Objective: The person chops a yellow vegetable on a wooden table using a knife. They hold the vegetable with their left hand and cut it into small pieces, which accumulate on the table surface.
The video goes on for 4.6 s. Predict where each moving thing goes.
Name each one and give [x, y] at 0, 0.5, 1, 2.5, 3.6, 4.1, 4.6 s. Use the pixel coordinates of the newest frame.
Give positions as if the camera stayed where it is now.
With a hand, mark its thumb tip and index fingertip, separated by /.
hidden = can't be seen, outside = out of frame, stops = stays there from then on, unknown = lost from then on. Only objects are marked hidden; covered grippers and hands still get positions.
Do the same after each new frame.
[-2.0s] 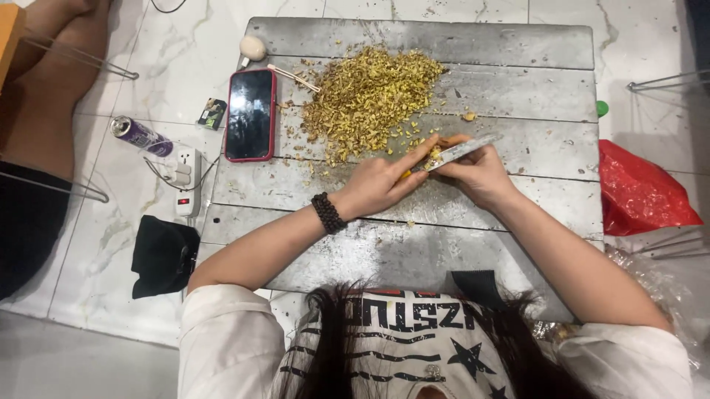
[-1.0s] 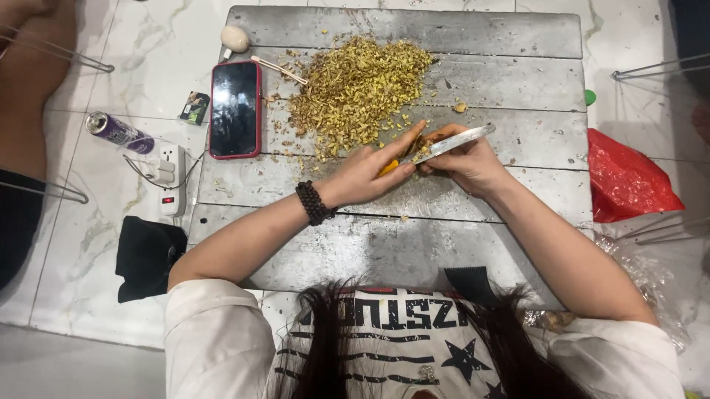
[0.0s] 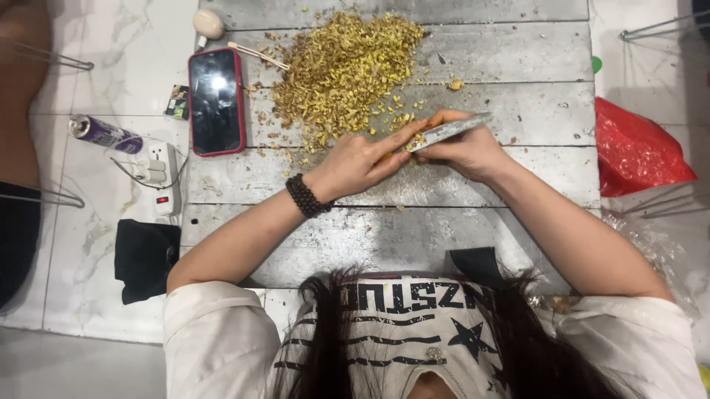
left hand: [404, 152]/[421, 120] [406, 145]/[422, 111] [405, 140]/[420, 114] [407, 159]/[418, 115] [399, 146]/[419, 115] [401, 150]/[410, 107] [398, 151]/[416, 113]
right hand: [421, 157]/[432, 136] [422, 145]/[432, 123] [426, 144]/[437, 129] [425, 150]/[432, 123] [422, 145]/[424, 127] [427, 137]/[429, 121] [429, 142]/[431, 125]

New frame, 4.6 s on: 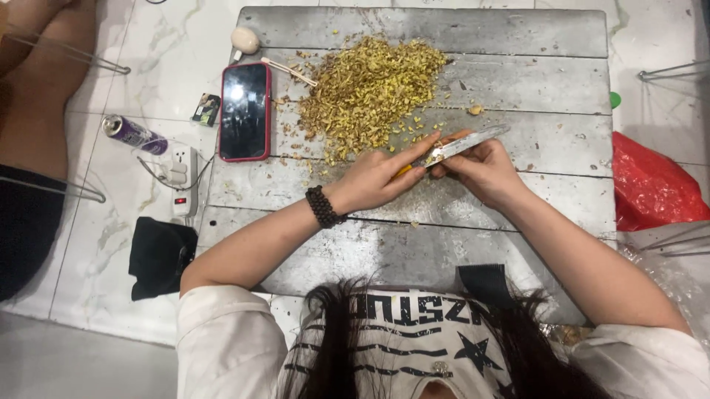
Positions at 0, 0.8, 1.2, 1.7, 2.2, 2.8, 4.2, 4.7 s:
knife with yellow handle: [446, 152] [445, 150] [427, 125] [128, 43] [290, 92] [450, 139] stops
piece of yellow ginger root: [439, 155] [443, 158] [441, 147] [439, 140] [441, 139] [444, 152] stops
left hand: [417, 169]/[437, 133] [419, 168]/[434, 132] [407, 148]/[420, 115] [125, 73]/[127, 47] [183, 56]/[185, 42] [434, 158]/[444, 106] [429, 161]/[443, 127] [426, 159]/[442, 127]
right hand: [447, 162]/[449, 146] [449, 161]/[453, 147] [447, 152]/[449, 140] [449, 148]/[447, 139] [450, 146]/[451, 133] [445, 157]/[445, 147] stops

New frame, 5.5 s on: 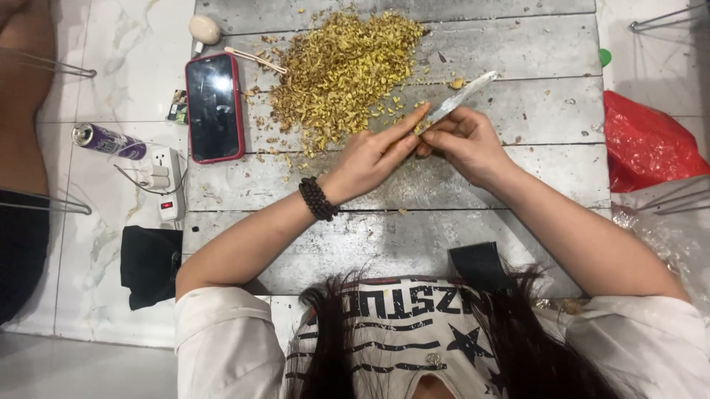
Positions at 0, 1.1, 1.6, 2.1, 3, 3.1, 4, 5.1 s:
knife with yellow handle: [436, 115] [440, 133] [439, 127] [435, 123] [435, 128] [434, 124] [434, 127] [428, 121]
right hand: [428, 136]/[435, 124] [441, 137]/[436, 123] [444, 141]/[438, 127] [436, 133]/[439, 137] [429, 137]/[434, 122] [431, 136]/[435, 121] [430, 133]/[435, 119] [436, 125]/[429, 116]

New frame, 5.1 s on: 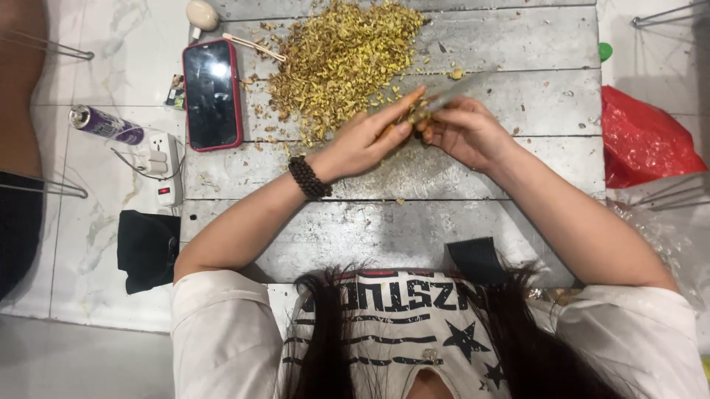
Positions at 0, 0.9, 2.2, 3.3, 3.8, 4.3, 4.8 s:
knife with yellow handle: [430, 106] [437, 106] [421, 98] [426, 109] [436, 118] [428, 123] [429, 102]
left hand: [408, 126]/[423, 92] [415, 127]/[429, 88] [399, 126]/[409, 83] [402, 132]/[418, 93] [404, 135]/[423, 97] stops
right hand: [438, 112]/[431, 102] [438, 118]/[427, 100] [428, 120]/[430, 108] [429, 122]/[427, 108] [431, 125]/[431, 112] stops

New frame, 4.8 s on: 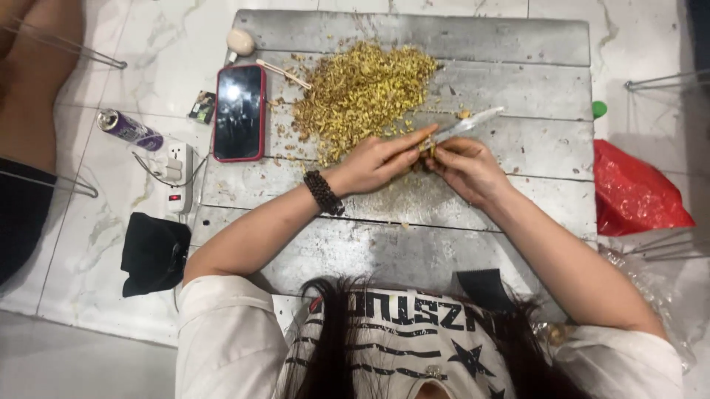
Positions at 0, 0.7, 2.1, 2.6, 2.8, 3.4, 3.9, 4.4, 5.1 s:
knife with yellow handle: [445, 135] [440, 135] [409, 134] [430, 173] [433, 174] [431, 168] [434, 172] [427, 164] [427, 164]
piece of yellow ginger root: [430, 149] [430, 153] [414, 166] [424, 168] [424, 172] stops
left hand: [415, 158]/[437, 132] [417, 158]/[429, 121] [387, 153]/[386, 122] [413, 184]/[421, 146] [413, 187]/[425, 149] [411, 181]/[426, 150] [414, 185]/[428, 150] [409, 177]/[425, 148] [407, 176]/[424, 150]
right hand: [439, 154]/[441, 149] [443, 148]/[445, 143] [414, 164]/[412, 161] [428, 174]/[435, 154] [429, 171]/[431, 158] [429, 174]/[435, 160] [428, 169]/[434, 163] [424, 174]/[429, 165] [423, 173]/[426, 160]

